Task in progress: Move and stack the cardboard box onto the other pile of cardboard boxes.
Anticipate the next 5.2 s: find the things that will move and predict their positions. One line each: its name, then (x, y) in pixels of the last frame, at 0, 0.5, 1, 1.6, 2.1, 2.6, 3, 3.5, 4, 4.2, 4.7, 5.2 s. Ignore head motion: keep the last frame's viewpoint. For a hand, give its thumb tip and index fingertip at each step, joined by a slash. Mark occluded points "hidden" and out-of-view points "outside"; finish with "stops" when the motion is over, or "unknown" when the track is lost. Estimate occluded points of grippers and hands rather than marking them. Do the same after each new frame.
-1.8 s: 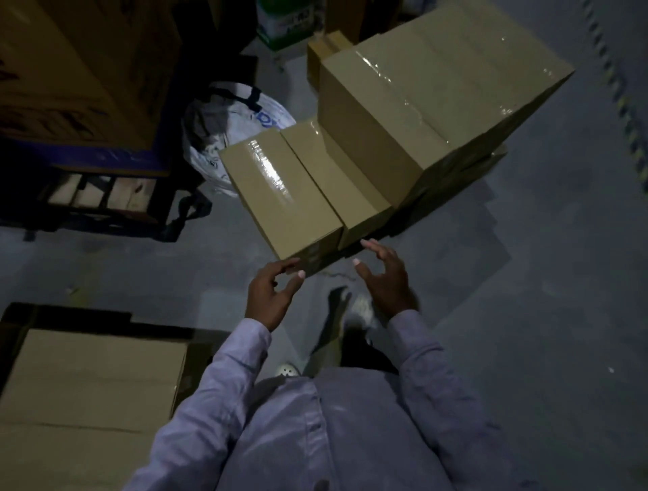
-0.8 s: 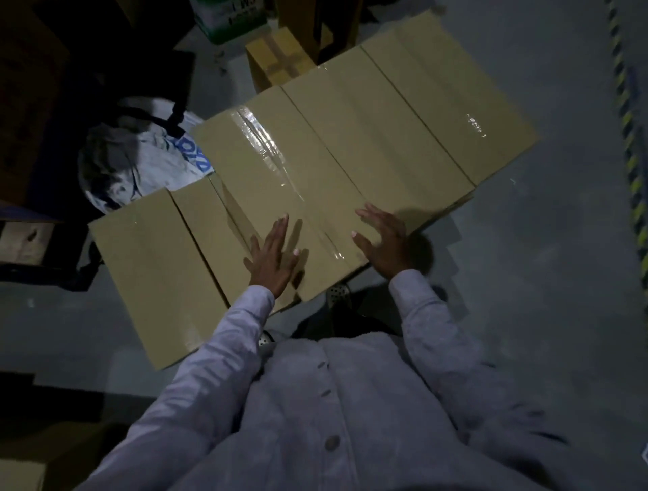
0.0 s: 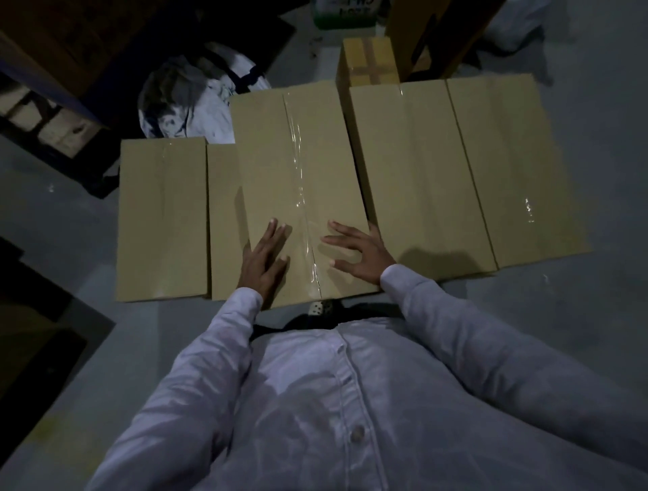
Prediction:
taped brown cardboard box: (302, 189) (238, 173) outside outside outside outside outside outside outside outside outside outside
left hand: (287, 252)/(286, 221) (235, 256)/(226, 218) outside outside outside outside outside outside outside outside outside outside
right hand: (332, 257)/(325, 233) (285, 234)/(281, 220) outside outside outside outside outside outside outside outside outside outside

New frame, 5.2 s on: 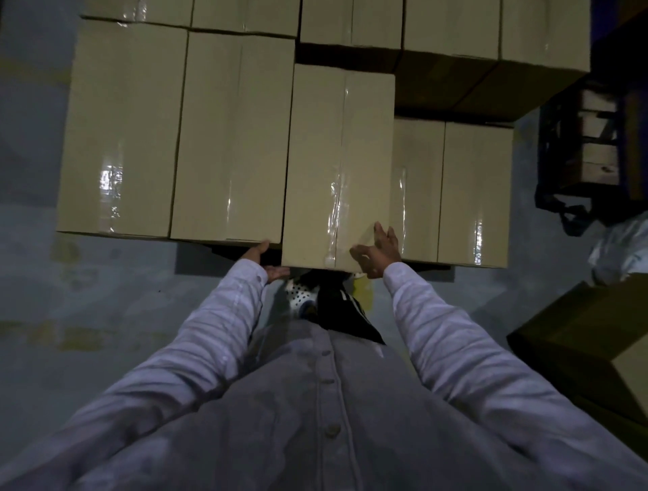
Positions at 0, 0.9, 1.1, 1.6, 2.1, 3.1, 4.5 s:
taped brown cardboard box: (339, 167) (338, 146) (338, 148) (338, 152) (343, 151) stops
left hand: (275, 240)/(269, 259) (269, 247)/(269, 243) (268, 247)/(269, 244) (265, 239)/(269, 240) (267, 192)/(257, 182) (290, 49)/(288, 25) (292, 51)/(290, 27)
right hand: (352, 246)/(373, 217) (350, 221)/(374, 202) (349, 225)/(369, 200) (351, 224)/(374, 203) (342, 199)/(355, 175) (304, 54)/(314, 37) (361, 55)/(388, 48)

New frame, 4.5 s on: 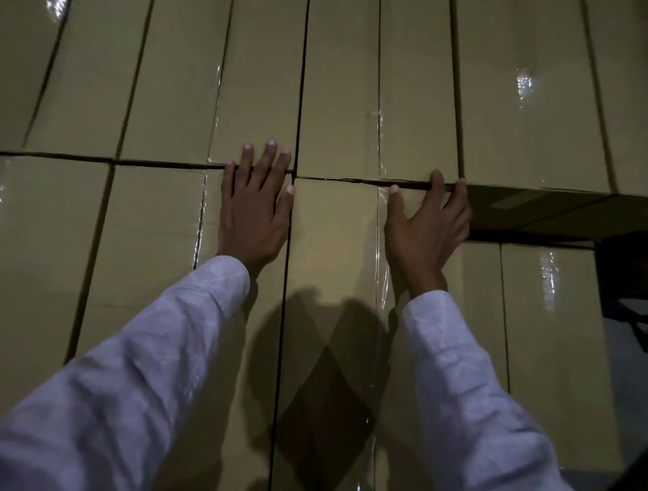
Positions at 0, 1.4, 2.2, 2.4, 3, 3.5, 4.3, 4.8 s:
left hand: (286, 182)/(283, 147) outside/(275, 457) outside outside outside outside (322, 218)/(291, 177) (307, 183)/(276, 142)
right hand: (399, 186)/(440, 172) outside outside outside/(448, 490) outside outside (433, 216)/(452, 185) (419, 189)/(441, 165)

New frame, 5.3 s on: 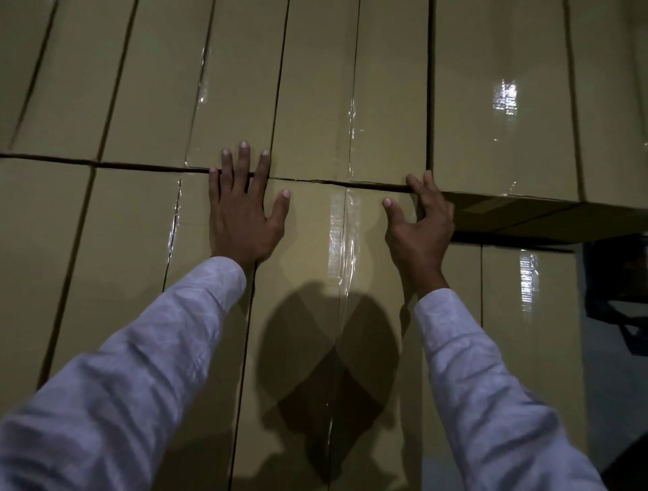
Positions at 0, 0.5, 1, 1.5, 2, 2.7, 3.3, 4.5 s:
left hand: (281, 186)/(260, 147) (281, 186)/(270, 149) (282, 186)/(268, 152) (300, 240)/(288, 203) outside outside outside outside
right hand: (389, 196)/(411, 172) (388, 193)/(426, 169) (385, 194)/(420, 170) (428, 302)/(453, 274) outside outside outside unknown

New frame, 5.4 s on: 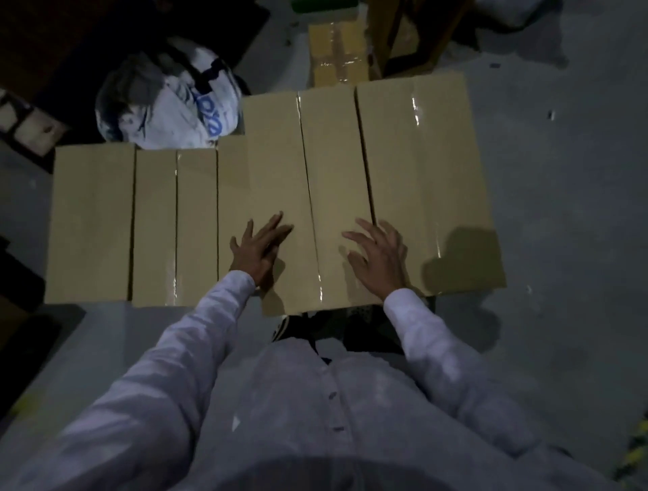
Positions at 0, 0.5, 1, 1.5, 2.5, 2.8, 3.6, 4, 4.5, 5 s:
taped brown cardboard box: (310, 197) (296, 199) (236, 220) outside outside outside outside outside outside outside
left hand: (275, 241)/(288, 220) (269, 261)/(274, 226) (210, 281)/(206, 248) (8, 476)/outside outside outside outside outside outside outside
right hand: (354, 250)/(347, 231) (326, 248)/(321, 228) (272, 260)/(262, 241) (35, 389)/(8, 388) outside outside outside outside outside outside

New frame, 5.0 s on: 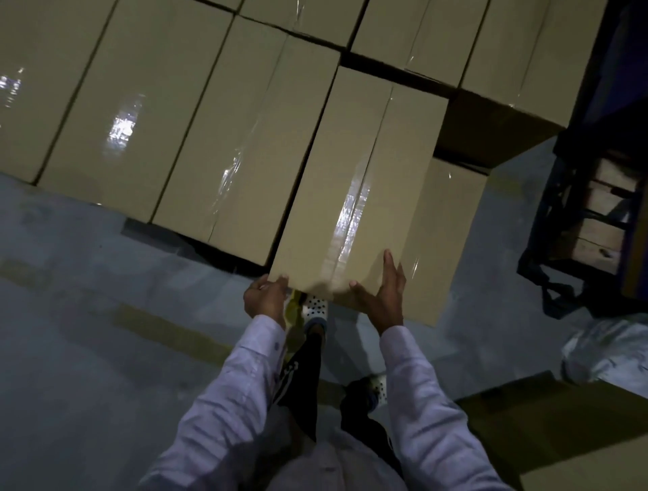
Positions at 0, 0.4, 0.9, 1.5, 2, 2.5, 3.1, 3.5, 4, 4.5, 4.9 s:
left hand: (290, 275)/(277, 277) (263, 262)/(270, 265) (262, 261)/(270, 262) (355, 297)/(348, 298) outside outside outside outside outside outside outside
right hand: (351, 281)/(385, 250) (354, 272)/(388, 250) (355, 277)/(389, 262) (440, 346)/(461, 320) outside outside outside outside outside outside outside

